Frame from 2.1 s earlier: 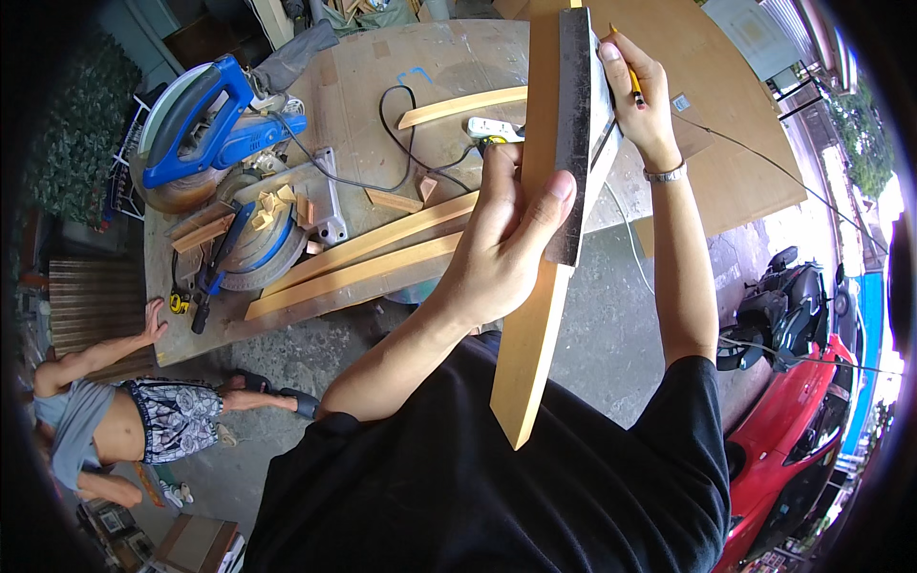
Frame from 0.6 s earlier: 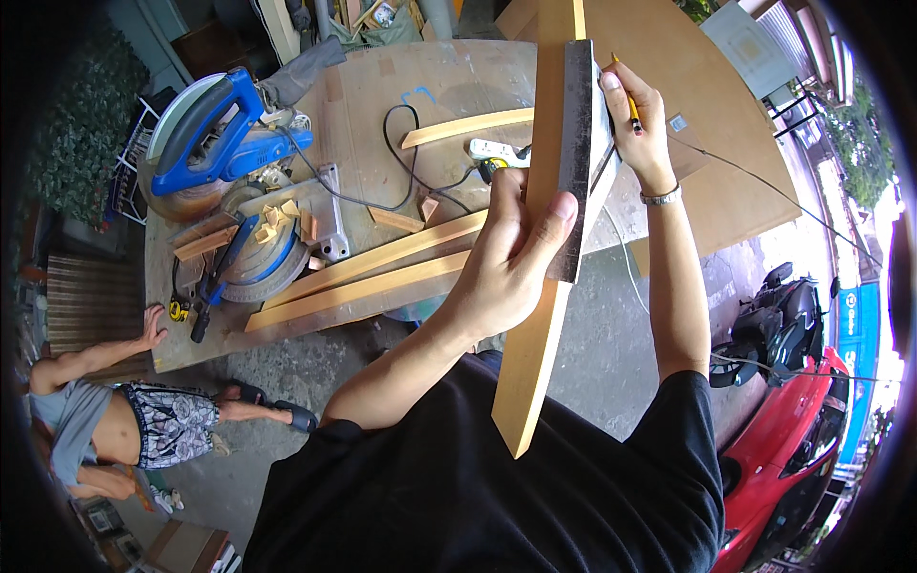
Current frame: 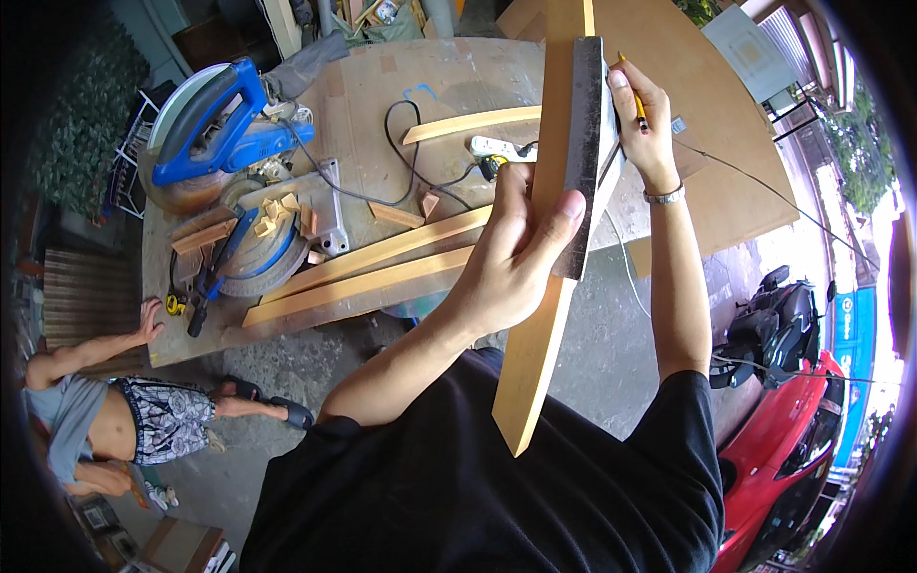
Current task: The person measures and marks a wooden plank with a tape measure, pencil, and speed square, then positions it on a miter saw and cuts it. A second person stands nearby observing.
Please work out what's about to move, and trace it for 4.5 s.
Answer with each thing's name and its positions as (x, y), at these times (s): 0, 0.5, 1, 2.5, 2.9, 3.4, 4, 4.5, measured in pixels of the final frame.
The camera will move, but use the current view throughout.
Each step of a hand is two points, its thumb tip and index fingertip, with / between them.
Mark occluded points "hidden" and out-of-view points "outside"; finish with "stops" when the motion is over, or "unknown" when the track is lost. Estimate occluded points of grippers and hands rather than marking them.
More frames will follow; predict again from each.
mitred wooden plank: (552, 222) (551, 206) (553, 201) (485, 197) (490, 187) stops
metal speed square: (600, 148) (601, 146) (602, 141) (549, 113) (545, 103) stops
yellow pencil: (636, 100) (636, 100) (637, 98) (603, 276) (571, 250) (557, 259) (558, 259) (575, 245)
left hand: (573, 201)/(556, 202) (573, 200)/(556, 199) (575, 202)/(560, 195) (453, 166)/(511, 156) (449, 166)/(498, 150) (445, 169)/(494, 156) stops
right hand: (610, 72)/(604, 83) (609, 70)/(605, 85) (608, 69)/(607, 84) (586, 295)/(576, 265) (531, 273)/(528, 238) (517, 275)/(516, 240) (519, 280)/(513, 243) (531, 283)/(522, 243)

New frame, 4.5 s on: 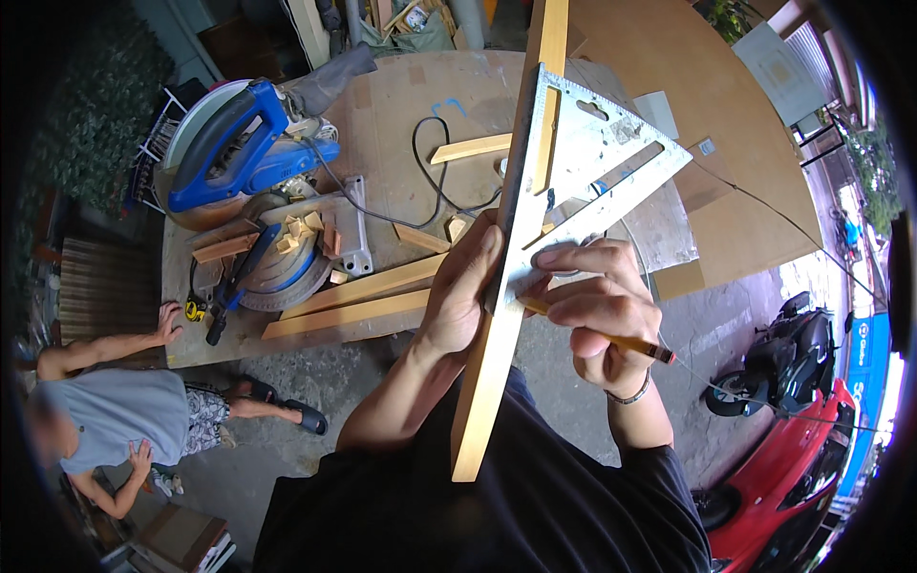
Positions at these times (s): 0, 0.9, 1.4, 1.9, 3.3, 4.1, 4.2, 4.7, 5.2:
mitred wooden plank: (517, 244) (505, 245) (494, 241) (491, 243) (438, 240) (478, 151) (484, 146) (552, 130) (552, 130)
metal speed square: (583, 160) (581, 162) (570, 161) (571, 163) (650, 219) stops
yellow pencil: (602, 332) (598, 343) (593, 352) (584, 351) (666, 248) (671, 318) (669, 324) (628, 260) (484, 285)
yellow and black tape measure: (523, 192) (523, 192) (523, 192) (523, 192) (523, 192) (523, 192) (523, 192) (537, 185) (400, 351)
left hand: (473, 230)/(529, 209) (467, 226)/(522, 212) (454, 227)/(512, 213) (457, 232)/(509, 217) (426, 281)/(450, 298) (492, 151)/(487, 137) (499, 149)/(494, 138) (547, 199)/(524, 173) (423, 347)/(396, 332)
right hand: (554, 372)/(548, 321) (555, 378)/(555, 326) (551, 383)/(549, 330) (535, 387)/(540, 336) (672, 241)/(668, 247) (662, 310)/(660, 317) (660, 318)/(655, 327) (617, 260)/(611, 259) (480, 307)/(469, 286)

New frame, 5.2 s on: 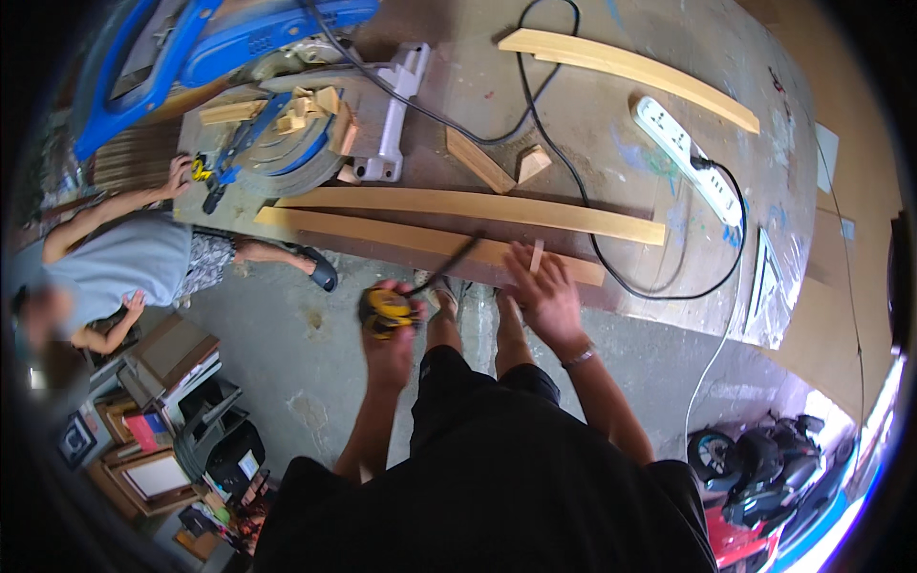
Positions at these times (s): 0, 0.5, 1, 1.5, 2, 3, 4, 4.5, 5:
yellow pencil: (536, 261) (580, 286) (560, 267) (438, 311) (643, 333) (647, 317) (407, 254) (401, 266) (400, 266)
yellow and black tape measure: (385, 309) (363, 274) (368, 265) (368, 310) (259, 229) (256, 222) (250, 219) stops
long wooden plank: (430, 241) (442, 241) (446, 246) (362, 223) stops
left hand: (408, 328)/(389, 284) (383, 285)/(367, 249) (390, 280)/(374, 240) (403, 340)/(353, 269) (281, 227)/(255, 214) (276, 218)/(252, 213) (274, 214)/(241, 211) stops
right hand: (518, 284)/(515, 254) (561, 296)/(568, 269) (523, 276)/(542, 248) (396, 326)/(405, 315) (645, 311)/(644, 307) (650, 299)/(652, 301) (399, 240)/(400, 234) (391, 252)/(386, 247) (392, 253)/(387, 248)

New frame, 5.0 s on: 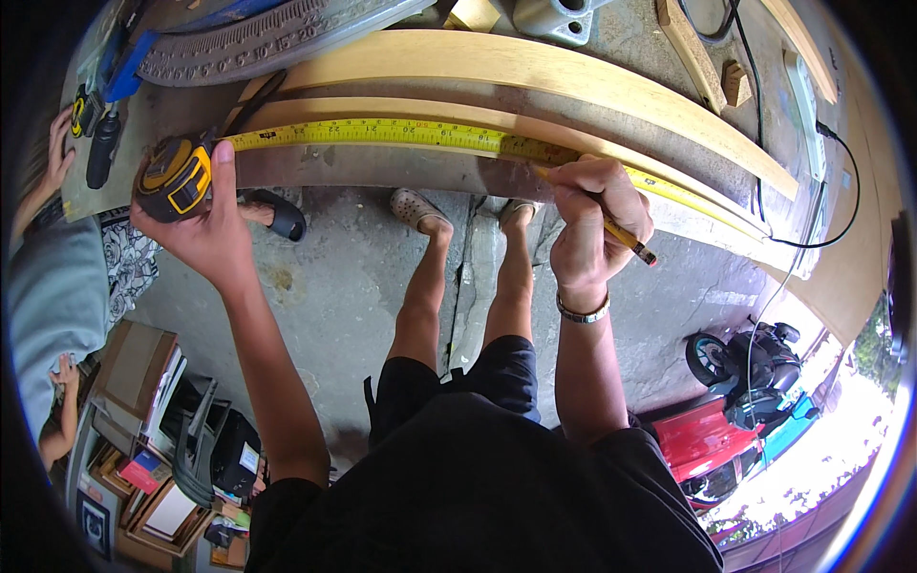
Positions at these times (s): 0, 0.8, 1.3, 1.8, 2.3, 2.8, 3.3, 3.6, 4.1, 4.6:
yellow pencil: (602, 219) (597, 228) (593, 223) (593, 222) (595, 220) (595, 221) (595, 224) (593, 224) (597, 224) (683, 260)
right hand: (570, 190)/(558, 179) (570, 196)/(555, 181) (560, 189)/(549, 179) (562, 189)/(549, 176) (563, 184)/(548, 175) (564, 183)/(551, 176) (569, 188)/(552, 180) (567, 187)/(552, 182) (565, 184)/(553, 178) (675, 211)/(663, 185)

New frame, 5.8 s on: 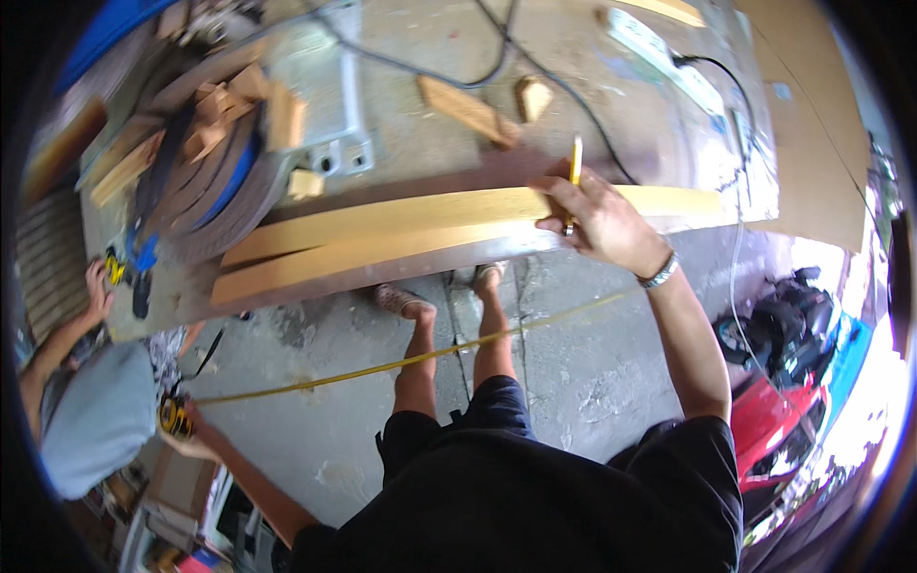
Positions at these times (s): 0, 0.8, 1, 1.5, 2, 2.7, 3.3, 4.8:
yellow pencil: (575, 175) (600, 219) (520, 218) (611, 303) (694, 220) (685, 221) (465, 301) (443, 275)
yellow and black tape measure: (175, 415) (187, 463) (181, 460) (169, 382) (180, 335) (193, 325) (203, 328) (197, 315)
long wooden plank: (466, 229) (432, 212) stops
long wooden plank: (415, 211) (401, 267) (427, 252) (438, 239) stops
left hand: (182, 401)/(161, 406) (190, 450)/(177, 454) (181, 442)/(174, 446) (175, 361)/(165, 367) (195, 315)/(173, 325) (216, 305)/(185, 315) (225, 309)/(190, 319) (219, 294)/(185, 302)
right hand: (549, 225)/(547, 186) (555, 262)/(550, 222) (495, 259)/(485, 222) (592, 275)/(598, 253) (688, 197)/(687, 188) (682, 201)/(681, 196) (446, 286)/(451, 266) (415, 265)/(399, 258)

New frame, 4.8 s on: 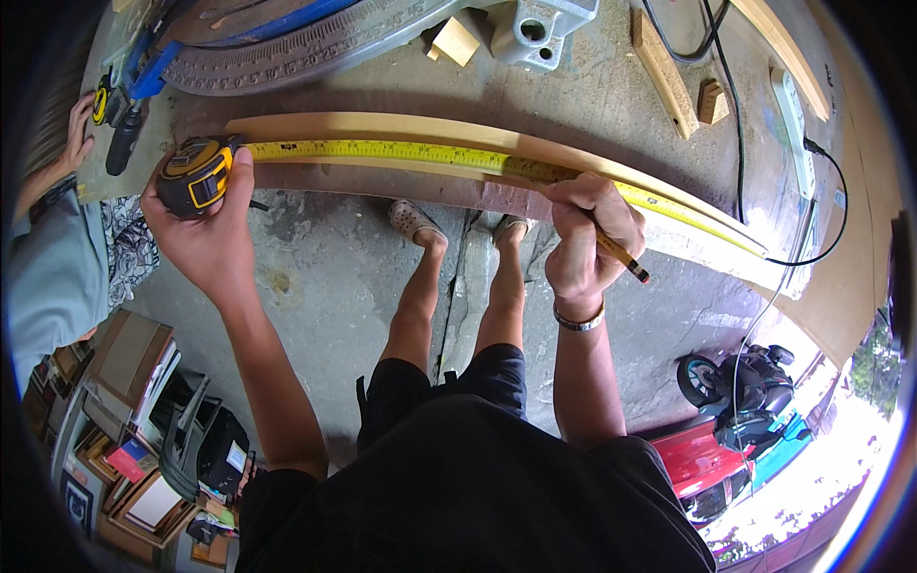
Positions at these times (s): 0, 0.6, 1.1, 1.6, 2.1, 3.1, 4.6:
yellow pencil: (602, 238) (602, 237) (610, 237) (610, 235) (612, 235) (748, 313) (783, 264)
yellow and black tape measure: (196, 176) (196, 175) (195, 173) (195, 173) (194, 176) (185, 175) (795, 124)
left hand: (242, 152)/(185, 153) (243, 152)/(184, 154) (244, 150)/(186, 153) (244, 148)/(186, 151) (246, 149)/(186, 153) (236, 144)/(174, 153) (691, 183)/(695, 137)
right hand: (566, 210)/(551, 193) (570, 202)/(554, 188) (572, 203)/(557, 192) (574, 200)/(558, 192) (577, 197)/(561, 189) (765, 286)/(751, 238) (789, 250)/(780, 256)

